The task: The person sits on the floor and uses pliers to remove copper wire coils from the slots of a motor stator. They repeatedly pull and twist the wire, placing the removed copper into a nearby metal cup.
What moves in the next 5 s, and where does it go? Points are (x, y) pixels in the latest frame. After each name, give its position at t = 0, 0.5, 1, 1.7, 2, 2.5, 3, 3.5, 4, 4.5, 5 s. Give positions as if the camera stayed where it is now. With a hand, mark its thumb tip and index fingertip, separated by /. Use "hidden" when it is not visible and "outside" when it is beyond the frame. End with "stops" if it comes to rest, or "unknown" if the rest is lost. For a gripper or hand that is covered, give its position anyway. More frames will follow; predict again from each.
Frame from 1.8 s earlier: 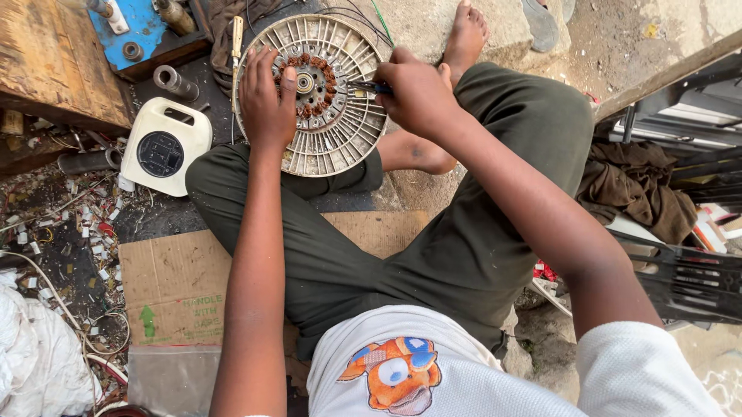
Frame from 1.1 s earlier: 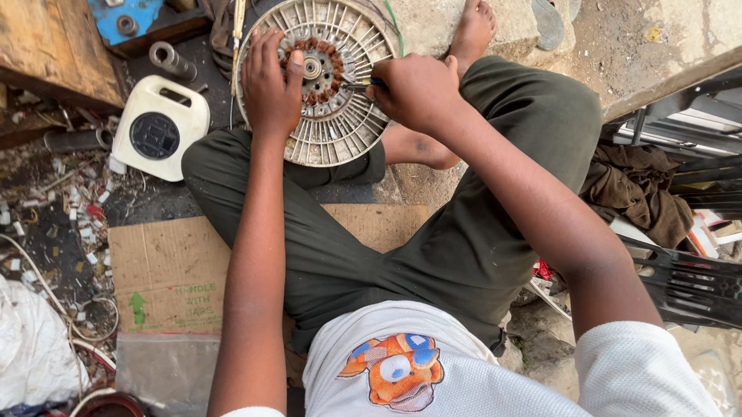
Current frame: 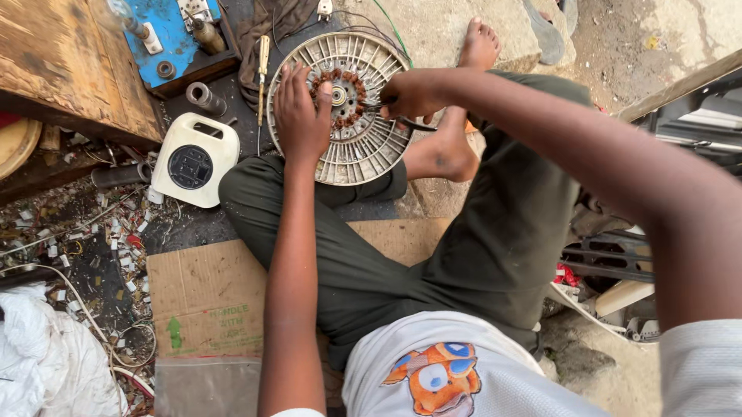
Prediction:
motor stator with copper coils: (337, 98) (335, 99) (342, 111) (347, 109) (349, 107) (351, 109) (352, 116) (344, 123) stops
round ribbed cream plastic fan housing: (341, 109) (338, 111) (340, 118) (341, 116) (343, 116) (343, 116) (342, 119) (341, 129) stops
small cutters with blue and black handles: (392, 111) (390, 114) (394, 119) (393, 118) (406, 115) (408, 113) (401, 149) (366, 171) (341, 181) (308, 181) (342, 185)
left hand: (326, 90)/(308, 73) (315, 82)/(299, 70) (318, 95)/(303, 84) (320, 92)/(306, 82) (322, 91)/(310, 82) (318, 90)/(311, 81) (317, 90)/(309, 90) (367, 178)/(388, 182) (340, 172)/(346, 186) (331, 176)/(317, 194) (356, 184)/(350, 197)
right hand: (382, 114)/(388, 117) (380, 122)/(381, 112) (384, 136)/(403, 133) (385, 136)/(394, 140) (397, 130)/(413, 127) (400, 127)/(425, 126) (388, 159)/(414, 167) (356, 161)/(362, 164) (405, 172)/(401, 162) (420, 218)/(415, 201) (402, 190)/(403, 182)

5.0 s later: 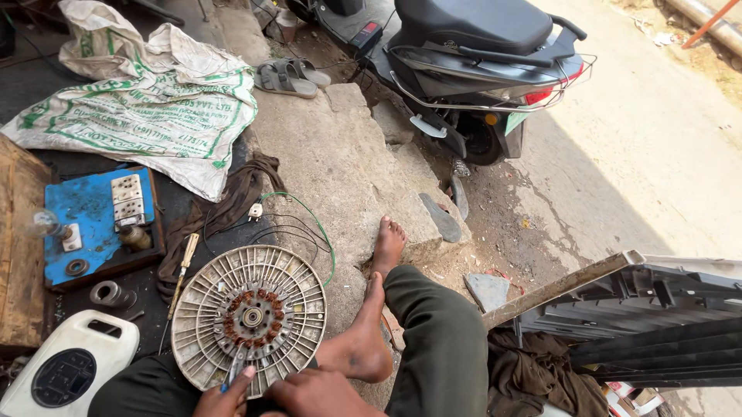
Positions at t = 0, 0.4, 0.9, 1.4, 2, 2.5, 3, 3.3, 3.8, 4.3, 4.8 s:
motor stator with copper coils: (253, 317) (253, 317) (253, 317) (253, 317) (253, 317) (253, 317) (254, 323) (254, 326) (257, 328) (256, 335) (255, 336)
small cutters with blue and black handles: (233, 374) (227, 373) (229, 401) (185, 399) (209, 416) (236, 393) (241, 390) (257, 379) (263, 387) (255, 384) (255, 385)
left hand: (249, 372)/(241, 387) (227, 373)/(228, 406) (242, 399)/(257, 406) (201, 409)/outside outside outside unknown
right hand: (281, 413)/(284, 398) (230, 414)/(242, 404) (232, 413)/(241, 409) outside outside (234, 401)/outside (247, 388)/(237, 404) (247, 384)/(258, 412) (257, 397)/(267, 410) (258, 390)/(265, 393) (256, 390)/(260, 393)

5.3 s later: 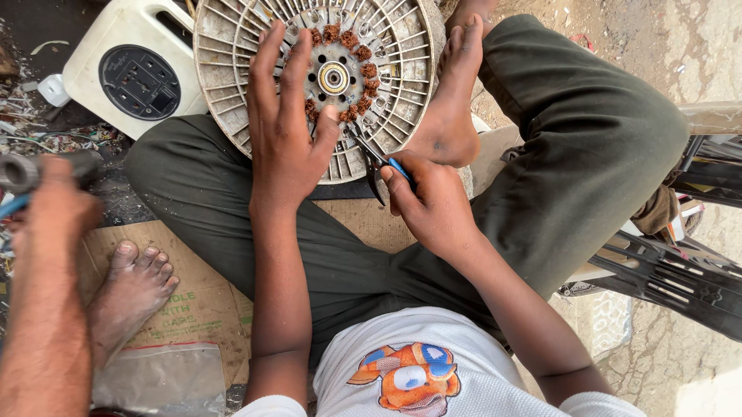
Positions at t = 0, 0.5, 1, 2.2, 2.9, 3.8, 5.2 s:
motor stator with copper coils: (333, 78) (334, 73) (343, 73) (352, 82) (347, 93) (336, 82) (341, 79)
round ribbed cream plastic fan housing: (315, 66) (316, 63) (323, 63) (328, 80) (325, 78) (311, 69) (319, 71)
small cutters with blue and black handles: (379, 163) (377, 159) (376, 145) hidden (378, 145) (386, 127) (395, 131)
left hand: (336, 103)/(300, 44) (339, 109)/(303, 47) (323, 100)/(296, 48) (301, 92)/(272, 48) outside outside outside
right hand: (384, 167)/(385, 180) (383, 168)/(383, 180) (394, 150)/(396, 153) (412, 139)/(425, 132) (406, 136)/(397, 111) (416, 129)/(438, 131) (405, 137)/(419, 135)

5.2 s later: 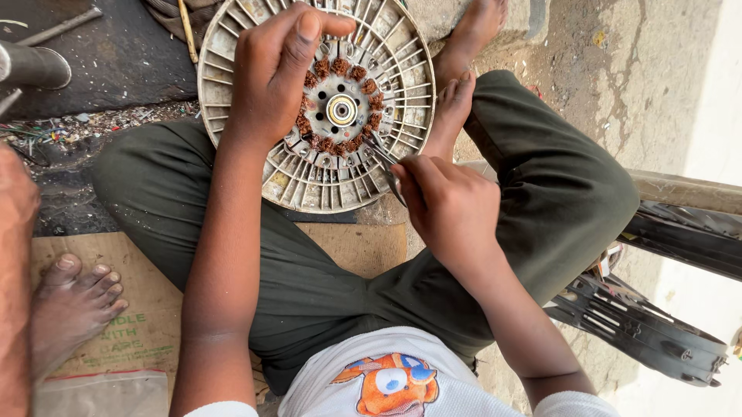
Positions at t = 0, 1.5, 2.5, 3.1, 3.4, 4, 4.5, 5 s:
motor stator with copper coils: (339, 108) (336, 110) (322, 102) (323, 97) (329, 102) (332, 111) (340, 108) (334, 118)
round ribbed cream plastic fan housing: (317, 96) (315, 96) (298, 92) (299, 87) (304, 95) (304, 99) (308, 90) (302, 94)
small cutters with blue and black handles: (390, 166) hidden (368, 165) (388, 159) (398, 157) (408, 162) (416, 152) (394, 185)
left hand: (310, 30)/(346, 31) (307, 22)/(346, 41) (295, 15)/(332, 27) (294, 7)/(323, 30) (295, 15)/(336, 31) (306, 27)/(337, 42) (318, 26)/(334, 52) (312, 46)/(334, 56)
right hand: (399, 172)/(411, 172) (391, 153)/(402, 151) (375, 148)/(395, 157) (371, 181)/(387, 152) (389, 171)/(387, 157) (390, 187)/(399, 183) (398, 174)/(421, 173) (386, 192)/(398, 223)

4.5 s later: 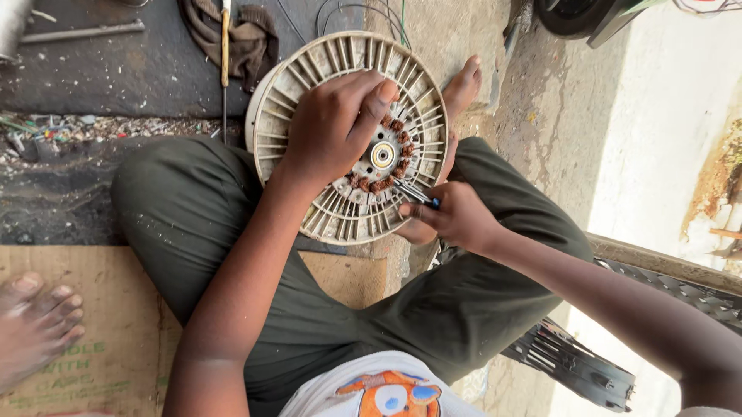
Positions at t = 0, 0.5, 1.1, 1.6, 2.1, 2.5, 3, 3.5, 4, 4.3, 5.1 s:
motor stator with copper coils: (378, 154) (373, 162) (387, 156) (380, 158) (374, 167) (374, 168) (385, 136) (385, 136) (385, 136) (385, 136) (391, 155)
round ribbed cream plastic fan housing: (350, 138) (346, 140) (381, 129) (374, 130) (359, 147) (357, 152) (360, 127) stops
small cutters with blue and black handles: (419, 196) (403, 221) (413, 230) (402, 226) (410, 214) (416, 208) (457, 207) (491, 249) (516, 322) (536, 335) outside
left hand: (385, 93)/(377, 111) (380, 106)/(376, 115) (378, 97)/(370, 109) (364, 98)/(360, 109) (372, 104)/(365, 118) (374, 103)/(369, 121) (414, 61)/(390, 76) (360, 77)/(334, 69) (274, 175)/(264, 151) (316, 194)/(297, 173) (411, 178)/(408, 146)
right hand: (404, 213)/(420, 214) (396, 228)/(404, 256) (409, 242)/(415, 223) (413, 231)/(412, 217) (410, 226)/(406, 214) (398, 213)/(416, 203) (405, 211)/(410, 205) (419, 224)/(416, 213) (433, 255)/(423, 246) (435, 262)/(431, 257) (437, 309)/(421, 299)

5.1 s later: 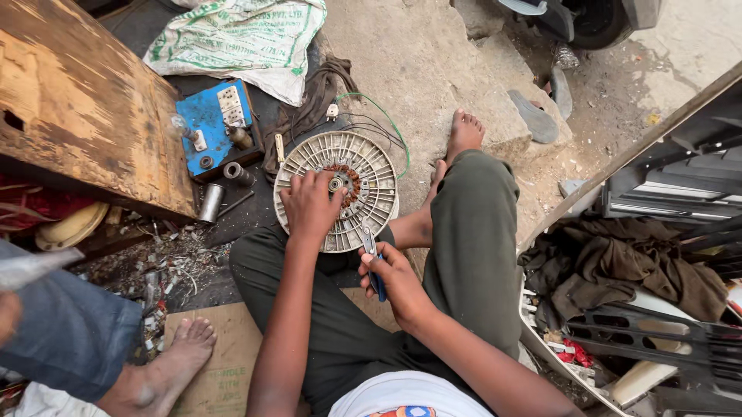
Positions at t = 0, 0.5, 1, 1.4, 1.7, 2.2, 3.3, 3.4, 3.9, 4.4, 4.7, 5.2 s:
motor stator with copper coils: (337, 186) (316, 175) (225, 230) (256, 211) (298, 160) (291, 176) (263, 196) stops
small cutters with blue and black handles: (373, 264) (380, 246) (304, 206) (219, 236) (125, 268) stops
long-nose pliers with teal handles: (17, 273) (17, 273) (17, 273) (17, 273) (17, 273) (17, 273) (17, 273) (17, 273) (134, 357) (312, 304) (318, 305) (346, 294)
left hand: (342, 189)/(328, 173) (322, 180)/(302, 168) (221, 245)/(216, 222) (265, 228)/(262, 213) (302, 211)/(298, 192) (304, 226)/(300, 219) (259, 321)/(256, 312) (270, 339)/(263, 326) (266, 350)/(260, 338) (271, 333)/(271, 329) (239, 317)/(255, 302) (229, 307)/(244, 296)
right hand: (365, 255)/(360, 255) (378, 239)/(372, 231) (319, 199)/(322, 184) (248, 200)/(250, 193) (288, 138)/(300, 135) (282, 155)/(290, 145) (198, 268)/(170, 219) (146, 341)/(82, 284) (153, 366)/(123, 343) (287, 319)/(305, 306) (294, 321)/(307, 302) (322, 305)/(336, 290)

